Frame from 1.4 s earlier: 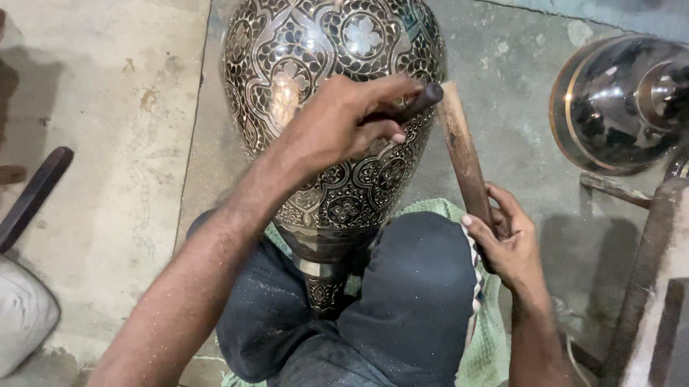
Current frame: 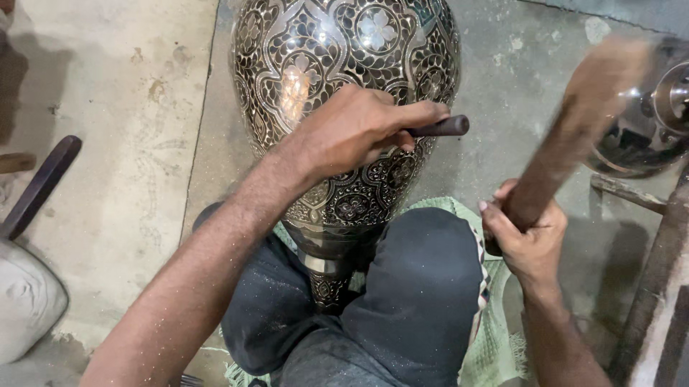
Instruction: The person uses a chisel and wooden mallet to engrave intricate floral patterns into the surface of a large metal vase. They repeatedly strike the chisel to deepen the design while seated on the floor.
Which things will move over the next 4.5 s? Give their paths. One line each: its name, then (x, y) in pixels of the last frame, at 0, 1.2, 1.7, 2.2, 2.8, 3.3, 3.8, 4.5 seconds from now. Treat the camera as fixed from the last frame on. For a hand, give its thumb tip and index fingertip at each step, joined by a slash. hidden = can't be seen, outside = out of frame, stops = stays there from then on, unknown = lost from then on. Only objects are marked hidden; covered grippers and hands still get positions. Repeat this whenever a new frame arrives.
dark-handled chisel: (428, 129) (424, 135) (426, 139) (424, 137) (424, 139) (422, 144) (419, 147) (420, 132)
wooden mallet stick: (562, 145) (599, 155) (522, 157) (597, 172) (565, 151) (527, 153) (506, 163) (489, 154)
left hand: (414, 143)/(442, 113) (403, 141)/(433, 123) (405, 142)/(442, 127) (399, 143)/(438, 121) (403, 139)/(434, 128) (391, 145)/(438, 128) (392, 153)/(438, 134) (415, 140)/(450, 132)
right hand: (491, 200)/(500, 189) (495, 189)/(510, 188) (499, 192)/(516, 191) (488, 196)/(508, 191) (478, 207)/(489, 203) (485, 195)/(497, 196) (474, 203)/(483, 204) (490, 198)/(499, 190)

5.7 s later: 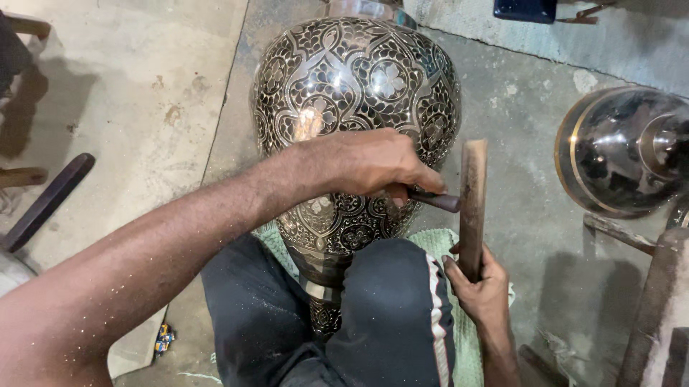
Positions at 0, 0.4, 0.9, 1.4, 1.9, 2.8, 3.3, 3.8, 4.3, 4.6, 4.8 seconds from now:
wooden mallet stick: (472, 212) (481, 219) (468, 211) (499, 227) (481, 229) (552, 269) (475, 219) (476, 221) (484, 206) (515, 232) (530, 237)
right hand: (449, 259)/(459, 250) (453, 262)/(461, 258) (445, 260)/(456, 244) (461, 252)/(469, 256) (454, 257)/(465, 257) (476, 257)/(489, 261) (460, 257)/(471, 247) (459, 256)/(467, 248) (452, 249)/(461, 248) (462, 248)/(470, 254) (467, 246)/(478, 252)

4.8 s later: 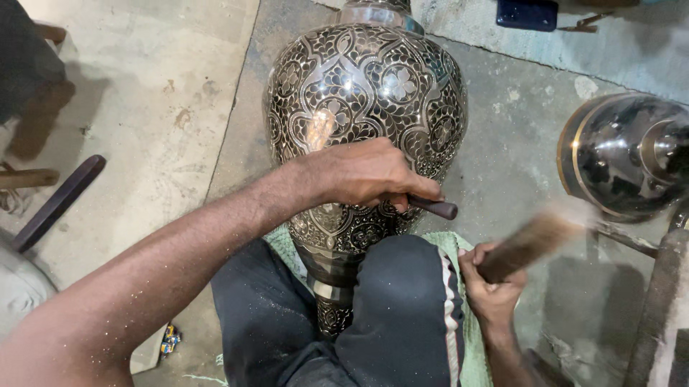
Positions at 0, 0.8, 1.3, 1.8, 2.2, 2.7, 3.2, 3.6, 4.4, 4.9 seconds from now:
dark-handled chisel: (423, 203) (420, 209) (417, 209) (327, 165) (328, 301) (332, 158) (403, 155) (415, 155) (408, 145) (408, 149)
wooden mallet stick: (530, 243) (526, 257) (460, 236) (509, 283) (518, 236) (532, 170) (474, 164) (537, 165) (501, 170) (473, 168)
left hand: (406, 206)/(430, 197) (407, 211)/(427, 203) (406, 208)/(422, 210) (342, 190)/(346, 173) (348, 297)/(350, 289) (343, 175)/(325, 139) (389, 162)/(421, 145) (390, 156)/(436, 138) (395, 159)/(430, 131) (377, 148)/(421, 131)
right hand: (468, 252)/(479, 258) (469, 250)/(478, 257) (458, 268)/(458, 242) (455, 263)/(464, 267) (455, 261)/(464, 255) (507, 224)/(518, 211) (492, 221)/(510, 202) (509, 220)/(524, 215) (502, 229)/(521, 217) (486, 228)/(503, 211)

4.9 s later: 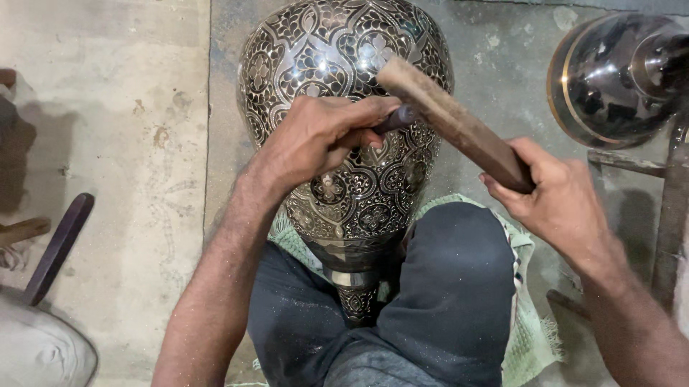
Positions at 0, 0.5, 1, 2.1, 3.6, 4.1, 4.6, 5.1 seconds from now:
dark-handled chisel: (388, 123) (389, 123) (390, 124) (385, 124) (383, 129) (379, 136) (378, 141) (386, 131)
wooden mallet stick: (459, 127) (522, 102) (456, 109) (449, 119) (480, 97) (434, 119) (425, 124) (468, 106)
left hand: (356, 129)/(396, 101) (361, 133)/(394, 104) (356, 125)/(397, 109) (371, 137)/(396, 107) (354, 132)/(389, 112) (362, 133)/(388, 124) (368, 147)/(386, 135) (362, 139)/(394, 114)
right hand: (484, 185)/(497, 164) (490, 173)/(507, 153) (486, 164)/(495, 152) (493, 166)/(502, 146) (497, 151)/(504, 132) (489, 141)/(488, 127) (497, 142)/(499, 129) (495, 156)/(504, 135)

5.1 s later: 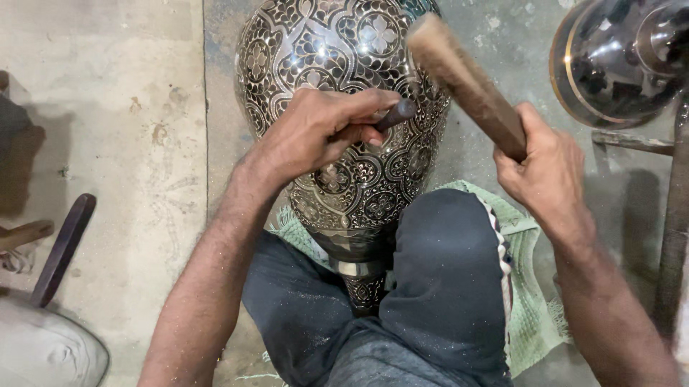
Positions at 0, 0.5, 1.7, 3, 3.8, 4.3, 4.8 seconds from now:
dark-handled chisel: (386, 119) (395, 121) (383, 121) (378, 128) (377, 112) (367, 117) (364, 116)
wooden mallet stick: (472, 89) (461, 104) (450, 107) (448, 113) (470, 81) (447, 84) (451, 75)
left hand: (362, 128)/(395, 101) (376, 134)/(403, 112) (363, 121)/(389, 105) (372, 132)/(391, 116) (358, 128)/(374, 92) (361, 129)/(369, 99) (357, 124)/(365, 98)
right hand: (501, 141)/(510, 119) (501, 152)/(510, 135) (491, 153)/(504, 134) (519, 136)/(523, 116) (532, 128)/(541, 104) (519, 139)/(525, 102) (472, 145)/(470, 67)

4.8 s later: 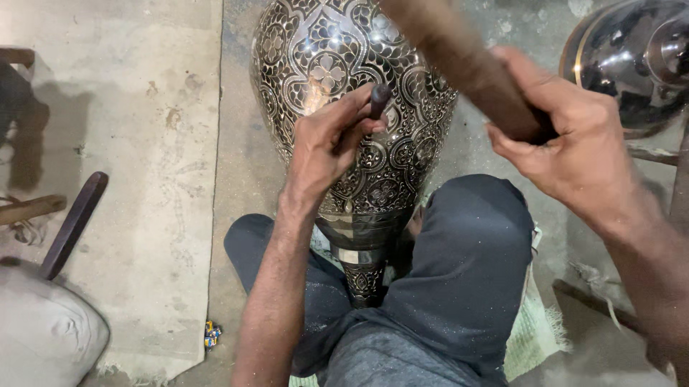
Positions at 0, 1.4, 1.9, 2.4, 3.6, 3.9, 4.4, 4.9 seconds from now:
dark-handled chisel: (377, 105) (382, 114) (383, 115) (319, 93) (374, 98) (370, 103) (355, 121) (344, 162)
wooden mallet stick: (468, 61) (442, 90) (473, 86) hidden (524, 19) (463, 86) (428, 73) (357, 110)
left hand: (368, 114)/(380, 87) (364, 119)/(384, 92) (365, 125)/(383, 99) (336, 111)/(311, 76) (371, 112)/(375, 77) (372, 115)/(367, 82) (361, 127)/(355, 104) (350, 136)/(348, 128)
right hand: (484, 133)/(489, 52) (512, 116)/(493, 56) (525, 118)/(511, 59) (476, 192)/(490, 175) (559, 103)/(578, 77) (547, 129)/(554, 94) (531, 106)/(541, 85) (478, 76)/(478, 54)

